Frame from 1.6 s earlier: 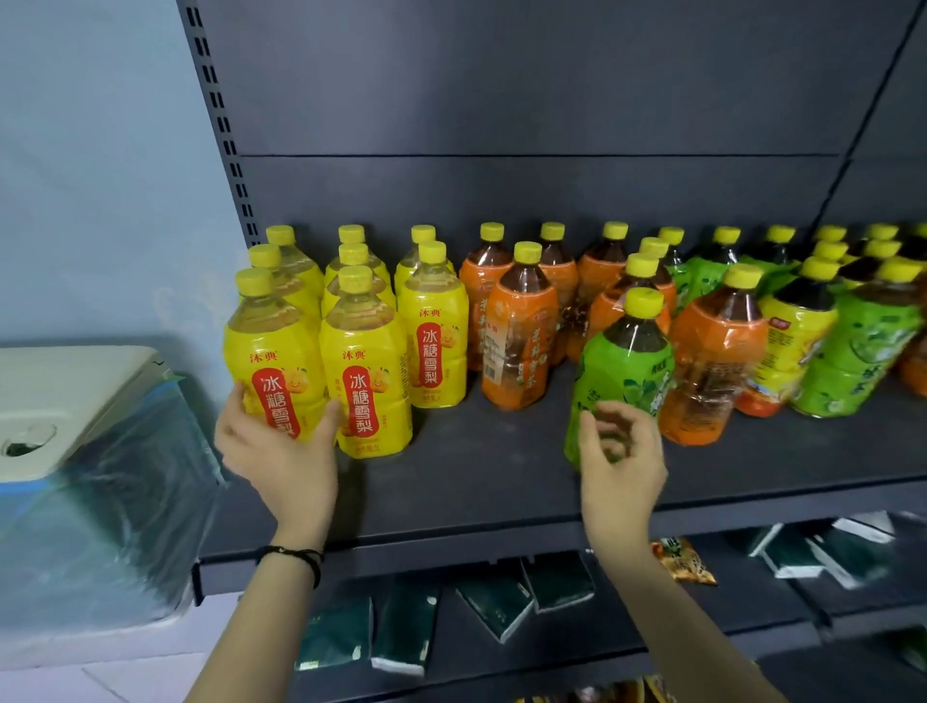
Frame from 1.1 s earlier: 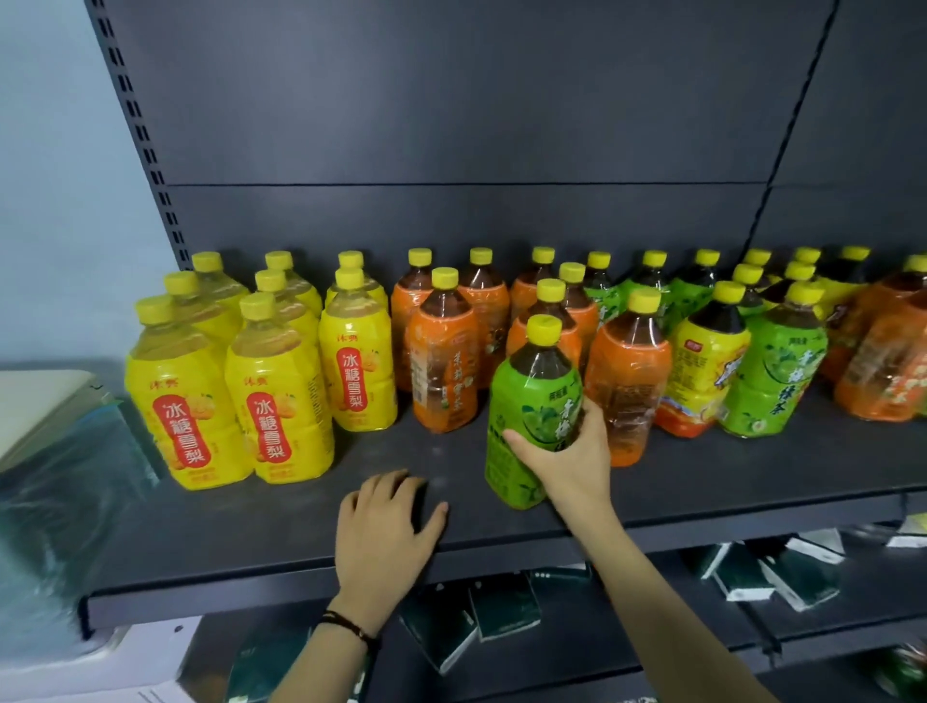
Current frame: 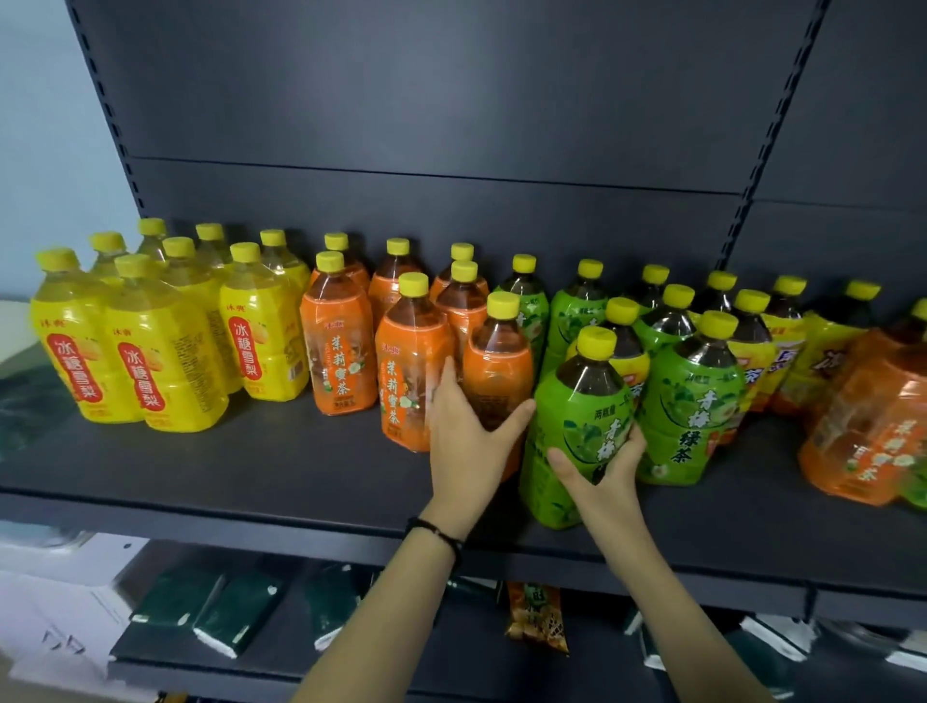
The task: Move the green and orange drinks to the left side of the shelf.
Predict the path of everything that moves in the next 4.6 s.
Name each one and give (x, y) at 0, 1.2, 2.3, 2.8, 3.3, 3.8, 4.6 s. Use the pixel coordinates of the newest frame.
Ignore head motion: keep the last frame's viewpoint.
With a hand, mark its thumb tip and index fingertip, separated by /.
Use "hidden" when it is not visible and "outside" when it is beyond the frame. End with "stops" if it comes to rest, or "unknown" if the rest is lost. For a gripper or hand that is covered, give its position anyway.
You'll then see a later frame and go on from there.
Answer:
green plum tea bottle: (577, 433) (525, 345) stops
orange jasmine tea bottle: (497, 381) (427, 383) (448, 402) (413, 395) (394, 359) (391, 334) (390, 338)
orange jasmine tea bottle: (414, 365) (414, 365) (380, 359) (314, 372) (292, 366) (292, 362) (300, 359)
orange jasmine tea bottle: (462, 315) (462, 315) (462, 315) (462, 315) (462, 315) (462, 315) (448, 340)
left hand: (533, 398)/(451, 349) (448, 393)/(401, 343) (403, 385)/(334, 332) (351, 398)/(268, 362) (305, 402)/(261, 345) (309, 398)/(260, 346) (313, 395)/(271, 346)
right hand: (538, 450)/(623, 398) (494, 361)/(565, 344) (430, 421)/(480, 363) (377, 421)/(438, 364) (367, 395)/(432, 348) (369, 367)/(424, 329) (438, 377)/(492, 351)

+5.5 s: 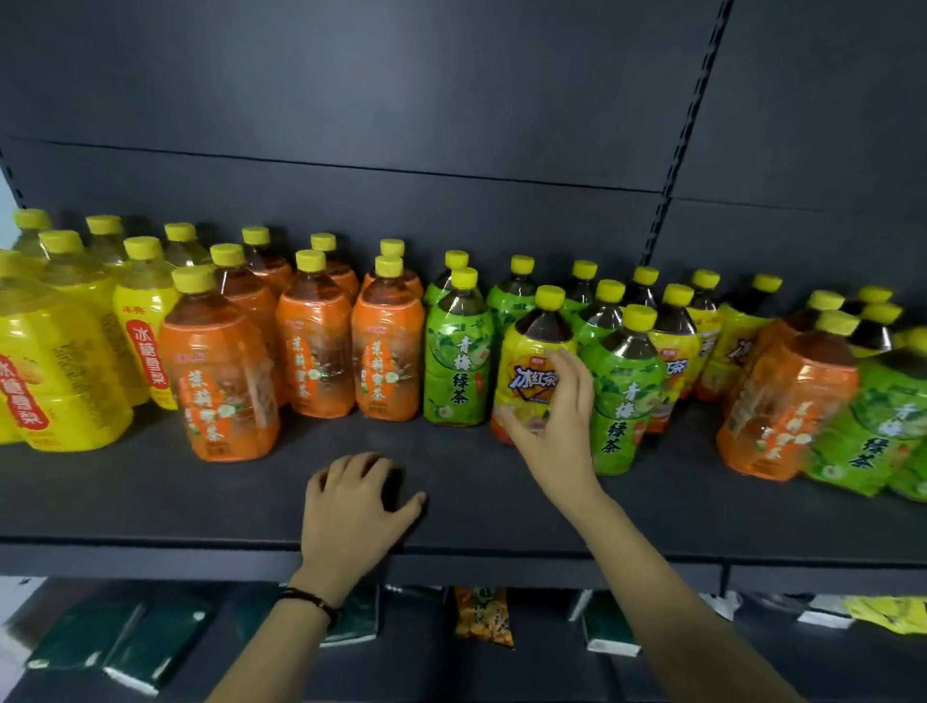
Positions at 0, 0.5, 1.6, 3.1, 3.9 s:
yellow-label iced black tea bottle: (533, 365) (522, 368) (469, 421) (505, 412) (636, 407)
green plum tea bottle: (621, 394) (621, 394) (596, 398) (527, 356) (527, 356)
yellow-label iced black tea bottle: (672, 357) (672, 357) (672, 357) (665, 360) (693, 333)
left hand: (422, 495)/(396, 477) (423, 493)/(394, 468) (510, 470)/(442, 398) (534, 464)/(470, 397) (648, 455)/(589, 398)
right hand: (502, 406)/(546, 349) (496, 358)/(555, 295) (587, 426)/(632, 382) (647, 372)/(693, 355) (781, 372)/(861, 328)

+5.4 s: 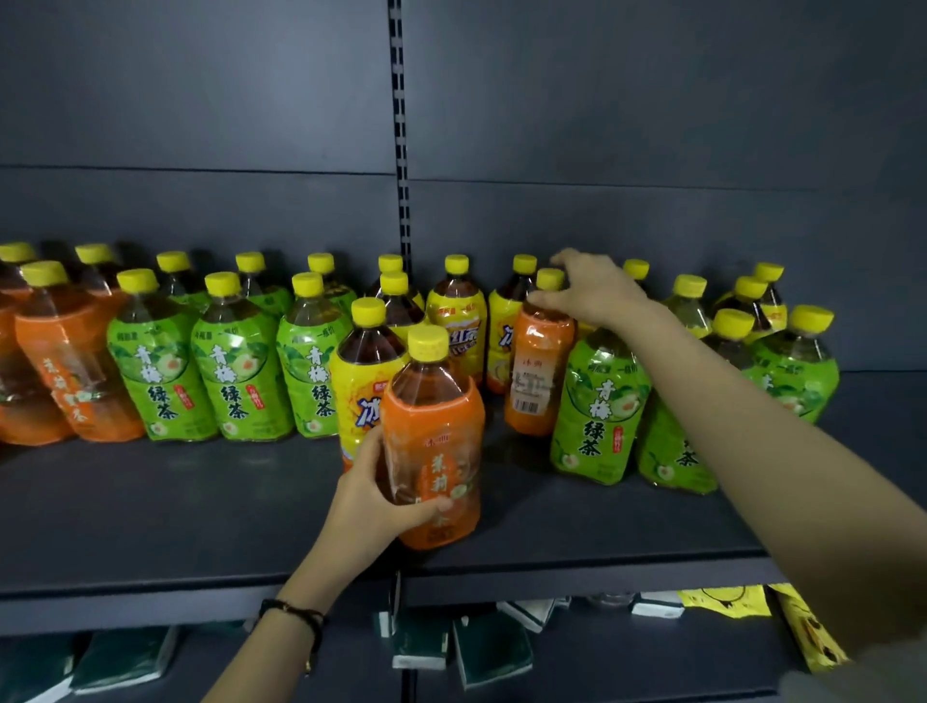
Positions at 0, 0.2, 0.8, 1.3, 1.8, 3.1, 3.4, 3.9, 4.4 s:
orange jasmine tea bottle: (433, 442) (436, 444) (434, 443) (380, 442) (325, 448) outside outside stops
orange jasmine tea bottle: (540, 355) (539, 358) (498, 394) (497, 422) (443, 444) (29, 422) (43, 409) (59, 392) (49, 396)
left hand: (459, 505)/(412, 421) (455, 509)/(412, 422) (459, 505)/(414, 422) (406, 510)/(368, 429) (336, 507)/(301, 434) outside outside outside outside
right hand: (528, 297)/(553, 258) (528, 292)/(545, 272) (489, 345)/(512, 302) (508, 412)/(534, 352) (420, 473)/(478, 386) outside/(70, 369) outside/(78, 367) outside/(91, 360) (138, 451)/(131, 449)

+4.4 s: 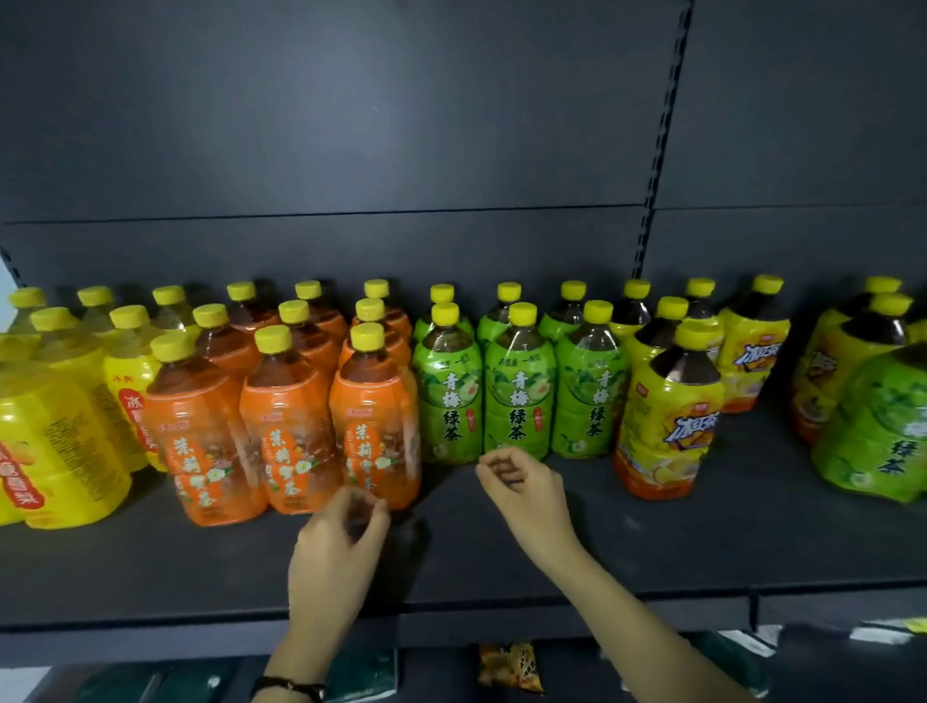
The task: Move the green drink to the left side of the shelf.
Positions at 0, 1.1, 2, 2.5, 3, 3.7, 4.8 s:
green plum tea bottle: hidden (922, 409) outside outside (769, 488) (500, 434) (525, 429)
green plum tea bottle: outside outside outside outside (824, 467) (565, 433) (533, 428)
left hand: (382, 501)/(381, 511) (684, 540)/(628, 527) (925, 471)/(796, 407) (910, 484)/(799, 430) (754, 510)/(624, 455) (519, 485)/(437, 429) (773, 496)/(735, 464)
right hand: (478, 472)/(476, 470) (861, 459)/outside outside outside (813, 517)/(843, 437) (551, 467)/(598, 407) (830, 484)/(828, 445)

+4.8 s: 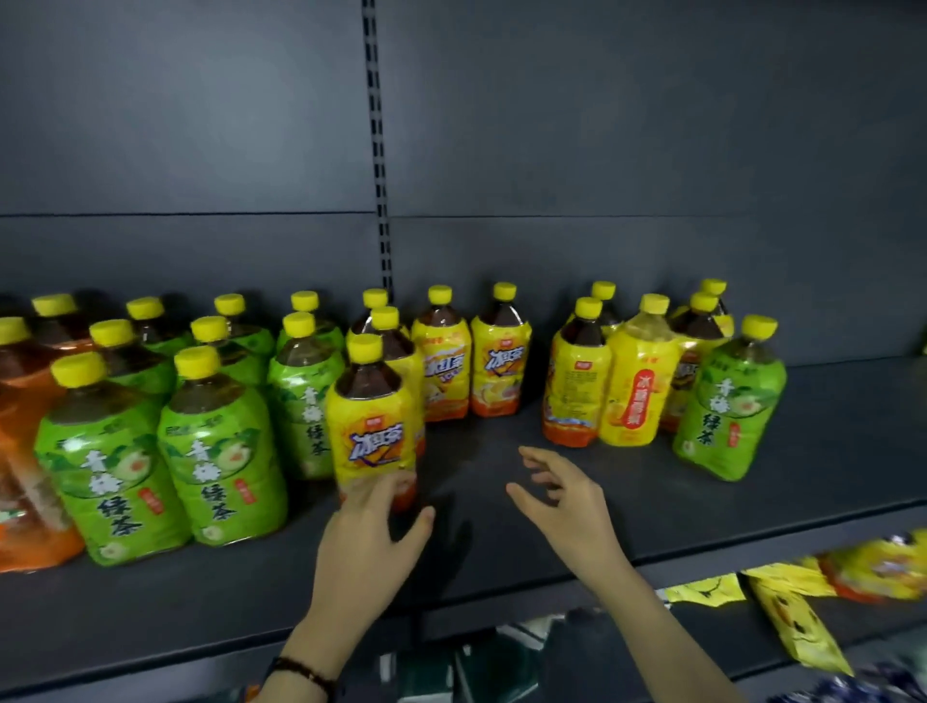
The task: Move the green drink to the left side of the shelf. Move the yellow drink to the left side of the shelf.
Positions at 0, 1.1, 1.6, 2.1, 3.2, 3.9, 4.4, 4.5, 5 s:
yellow-label iced black tea bottle: (577, 377) (582, 381) (511, 388) (469, 380) stops
yellow pear drink bottle: (639, 375) (638, 373) (634, 372) (632, 377) (638, 398) (588, 410) (586, 410) (584, 410) (555, 437)
green plum tea bottle: (730, 403) (730, 403) (730, 403) (730, 403) (732, 398) (620, 377) (626, 371) stops
yellow-label iced black tea bottle: (692, 352) (692, 352) (692, 352) (692, 352) (692, 352) (692, 352) (697, 360) (701, 367) (654, 426)
left hand: (432, 506)/(416, 475) (597, 402)/(552, 358) (555, 393)/(473, 385) (503, 396)/(425, 398) (659, 396)/(605, 357) (613, 411)/(550, 374) (610, 410)/(549, 376) (610, 410)/(548, 376) (579, 440)/(516, 398)
right hand: (508, 486)/(517, 446) (623, 390)/(659, 359) (622, 392)/(649, 364) (626, 398)/(647, 366) (719, 433)/(756, 393) (620, 410)/(636, 372) (673, 371)/(721, 337) (679, 379)/(725, 341) (640, 457)/(680, 391)

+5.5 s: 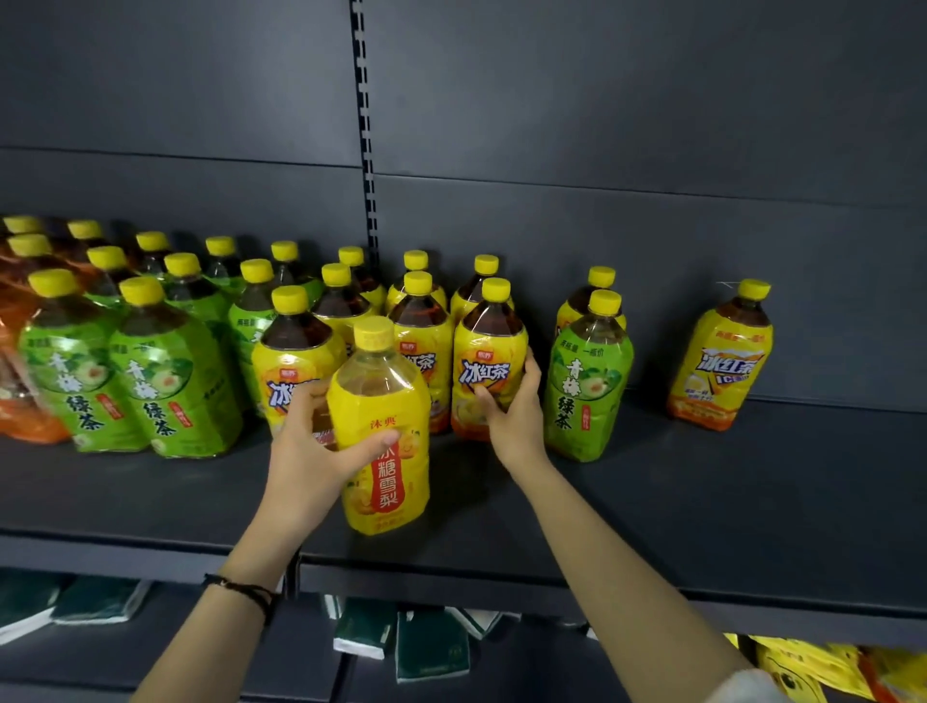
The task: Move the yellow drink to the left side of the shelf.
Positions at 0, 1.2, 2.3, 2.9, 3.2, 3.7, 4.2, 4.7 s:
yellow pear drink bottle: (380, 431) (68, 471) outside outside outside outside outside hidden
left hand: (391, 439)/(346, 383) (97, 530)/(66, 451) outside outside outside outside outside (219, 484)/(239, 450)
right hand: (473, 386)/(522, 348) (96, 435)/(127, 386) (21, 314)/(73, 263) (34, 346)/(81, 306) (47, 382)/(85, 337) (77, 398)/(153, 386) (132, 432)/(153, 421) (380, 518)/(395, 491)

